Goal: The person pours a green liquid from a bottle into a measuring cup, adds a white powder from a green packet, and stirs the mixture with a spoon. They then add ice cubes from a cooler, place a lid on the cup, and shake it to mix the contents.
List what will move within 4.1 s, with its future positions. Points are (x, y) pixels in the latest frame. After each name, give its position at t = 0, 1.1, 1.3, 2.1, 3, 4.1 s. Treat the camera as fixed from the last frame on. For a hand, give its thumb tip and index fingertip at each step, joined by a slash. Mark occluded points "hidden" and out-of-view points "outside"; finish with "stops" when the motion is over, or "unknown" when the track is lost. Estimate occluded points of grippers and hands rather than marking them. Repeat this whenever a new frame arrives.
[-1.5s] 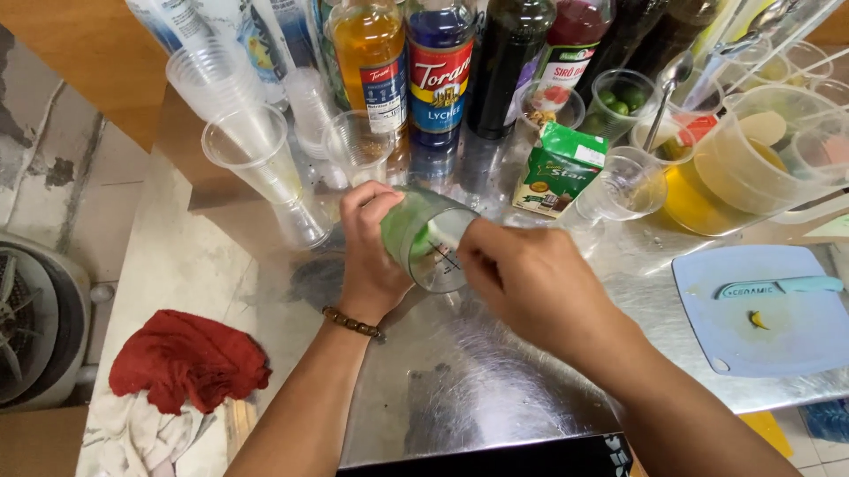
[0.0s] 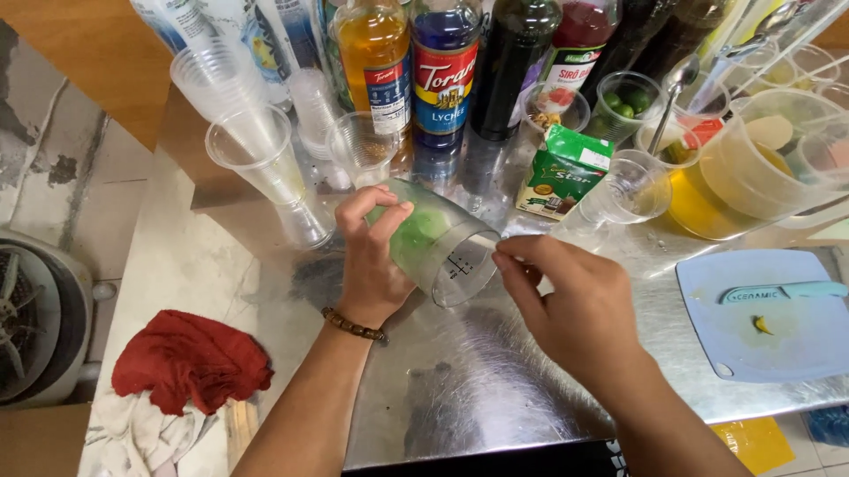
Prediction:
left hand: (445, 236)/(414, 207) (454, 264)/(421, 205) (454, 265)/(419, 203) (457, 251)/(419, 201) (455, 256)/(427, 203) (454, 259)/(435, 205)
right hand: (507, 260)/(499, 249) (512, 284)/(504, 279) (514, 281)/(512, 274) (497, 268)/(487, 270) (495, 261)/(490, 262) (494, 256)/(491, 268)

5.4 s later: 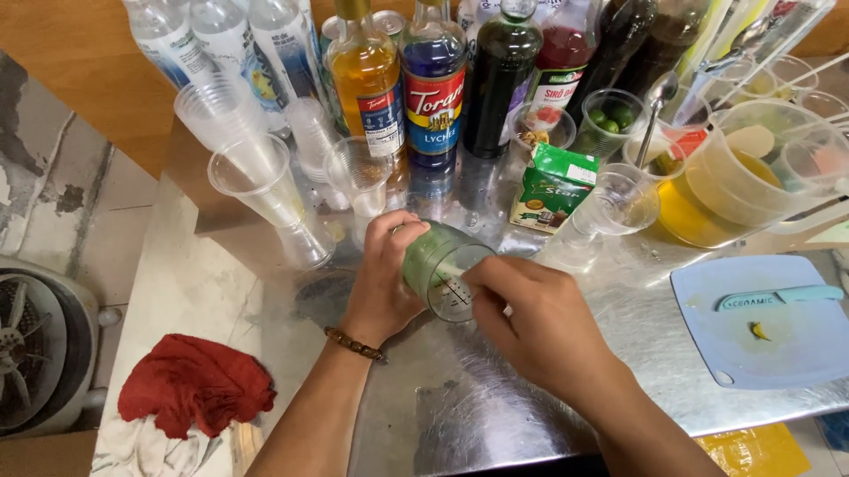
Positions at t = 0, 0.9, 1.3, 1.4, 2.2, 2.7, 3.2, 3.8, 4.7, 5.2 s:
clear measuring glass: (446, 269) (448, 271) (449, 271) (448, 268) (450, 267) (454, 266) (446, 251) (431, 243) (440, 252) (445, 277)
white plastic spoon: (454, 270) (454, 271) (454, 271) (455, 271) (479, 264) (487, 270) (517, 203) (379, 167) (366, 158) (366, 158)
green Star carton: (553, 189) (553, 189) (553, 189) (553, 189) (553, 189) (553, 189) (553, 189) (553, 189) (526, 192) (439, 151)
left hand: (450, 277)/(428, 225) (453, 285)/(431, 228) (454, 286)/(432, 227) (454, 285)/(431, 226) (457, 296)/(427, 224) (461, 295)/(430, 222) (451, 300)/(422, 221) (452, 296)/(410, 229) (459, 306)/(418, 223) (461, 301)/(427, 227)
right hand: (484, 286)/(475, 296) (479, 287)/(476, 289) (489, 277)/(486, 285) (482, 285)/(478, 289) (531, 283)/(522, 290) (561, 275)/(548, 274) (623, 214)/(629, 203) (414, 148)/(395, 104) (544, 198)/(531, 154) (467, 154)/(441, 104)

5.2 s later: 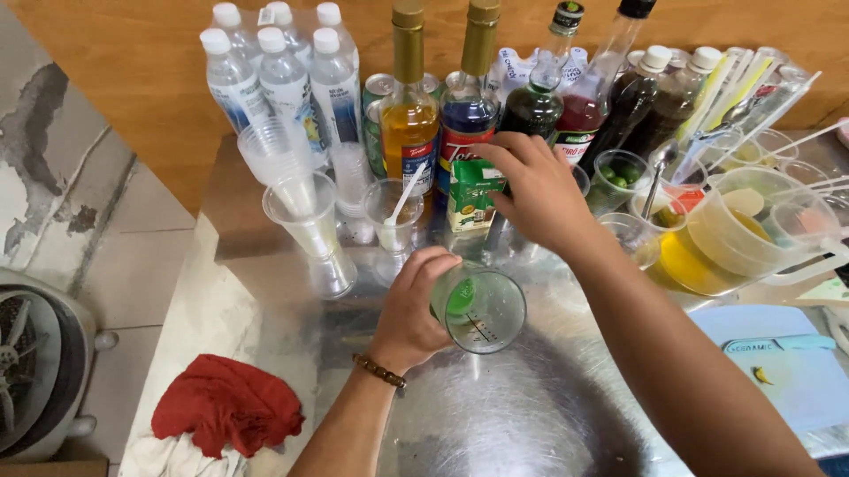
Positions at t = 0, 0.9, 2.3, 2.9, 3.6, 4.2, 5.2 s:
clear measuring glass: (476, 306) (504, 360) outside outside outside outside hidden
green Star carton: (476, 193) (497, 233) hidden hidden hidden hidden hidden
yellow cooler lid: outside outside (703, 475) outside outside (801, 326) (801, 326)
left hand: (490, 330)/(461, 259) (522, 415)/(509, 315) outside outside outside outside unknown
right hand: (495, 197)/(476, 153) outside outside outside outside outside (709, 467)/outside

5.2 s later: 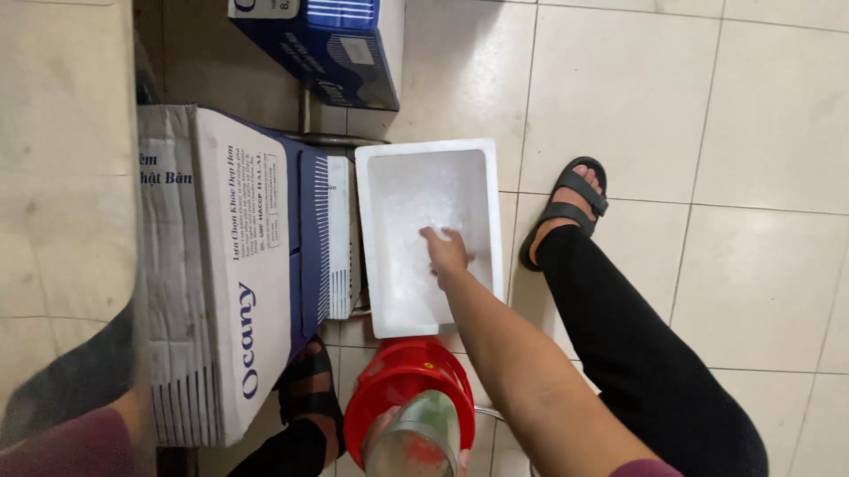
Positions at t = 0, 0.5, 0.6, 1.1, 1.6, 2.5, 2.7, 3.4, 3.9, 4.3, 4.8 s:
clear measuring glass: hidden hidden hidden (430, 433) (461, 440) outside outside outside outside outside outside
clear plastic scoop cup: hidden hidden (438, 266) (441, 288) (510, 446) outside outside (504, 351) hidden hidden hidden
right hand: (421, 228)/(443, 229) (429, 300)/(423, 266) (424, 303)/(423, 268) (445, 303)/(443, 260) outside/(512, 409) outside outside/(593, 466) (519, 365)/(522, 331) (458, 475)/(426, 435) unknown

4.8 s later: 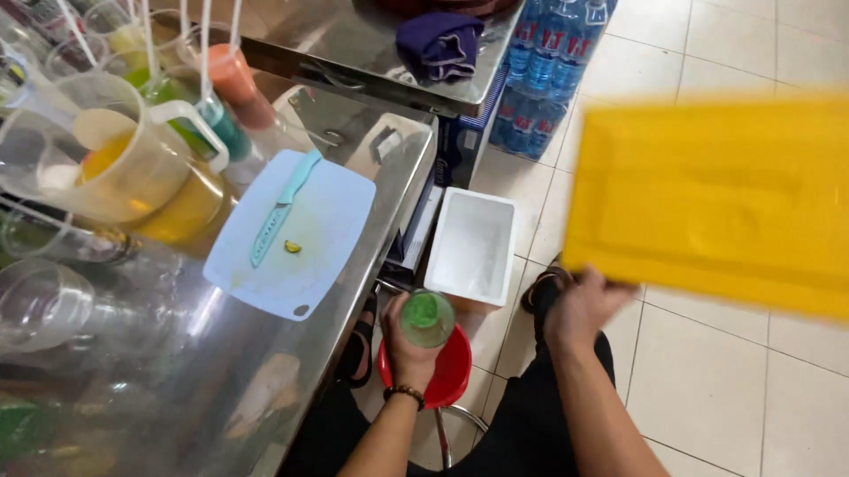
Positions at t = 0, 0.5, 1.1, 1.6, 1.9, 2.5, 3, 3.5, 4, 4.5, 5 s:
clear measuring glass: (424, 317) (410, 287) (411, 283) (416, 309) (416, 312) (443, 278) (441, 268) (458, 296) outside outside outside
yellow cooler lid: (716, 199) (506, 241) (473, 236) (472, 227) (471, 225) (470, 216) (474, 219) (469, 256) stops
left hand: (450, 336)/(405, 295) (445, 296)/(404, 284) (444, 293)/(406, 286) (444, 323)/(393, 305) (446, 323)/(403, 313) (466, 296)/(427, 261) (464, 282)/(424, 253) (485, 315)/(433, 269) outside outside outside
right hand: (581, 274)/(607, 272) (534, 294)/(540, 284) (510, 278)/(516, 268) (482, 279)/(504, 259) (474, 278)/(492, 258) (449, 291)/(445, 258) (436, 281)/(430, 257) (482, 280)/(478, 269) outside/(293, 468) outside outside

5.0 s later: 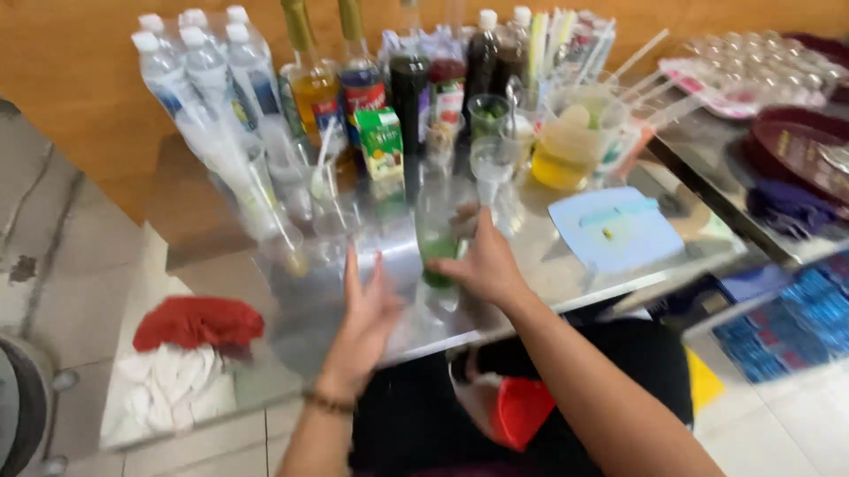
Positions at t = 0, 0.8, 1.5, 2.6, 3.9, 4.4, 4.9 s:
clear measuring glass: (444, 236) (449, 219) (449, 219) (449, 219) (449, 219) (415, 191) (393, 199)
left hand: (398, 304)/(359, 248) (190, 360)/(183, 322) (189, 352)/(192, 329) (386, 424)/(367, 386) (418, 279)/(388, 238) (406, 235)/(369, 159) (408, 237)/(361, 172)
right hand: (429, 272)/(463, 218) (226, 346)/(197, 324) (226, 338)/(197, 317) (395, 410)/(391, 370) (465, 265)/(508, 215) (400, 215)/(424, 162) (426, 171)/(435, 137)

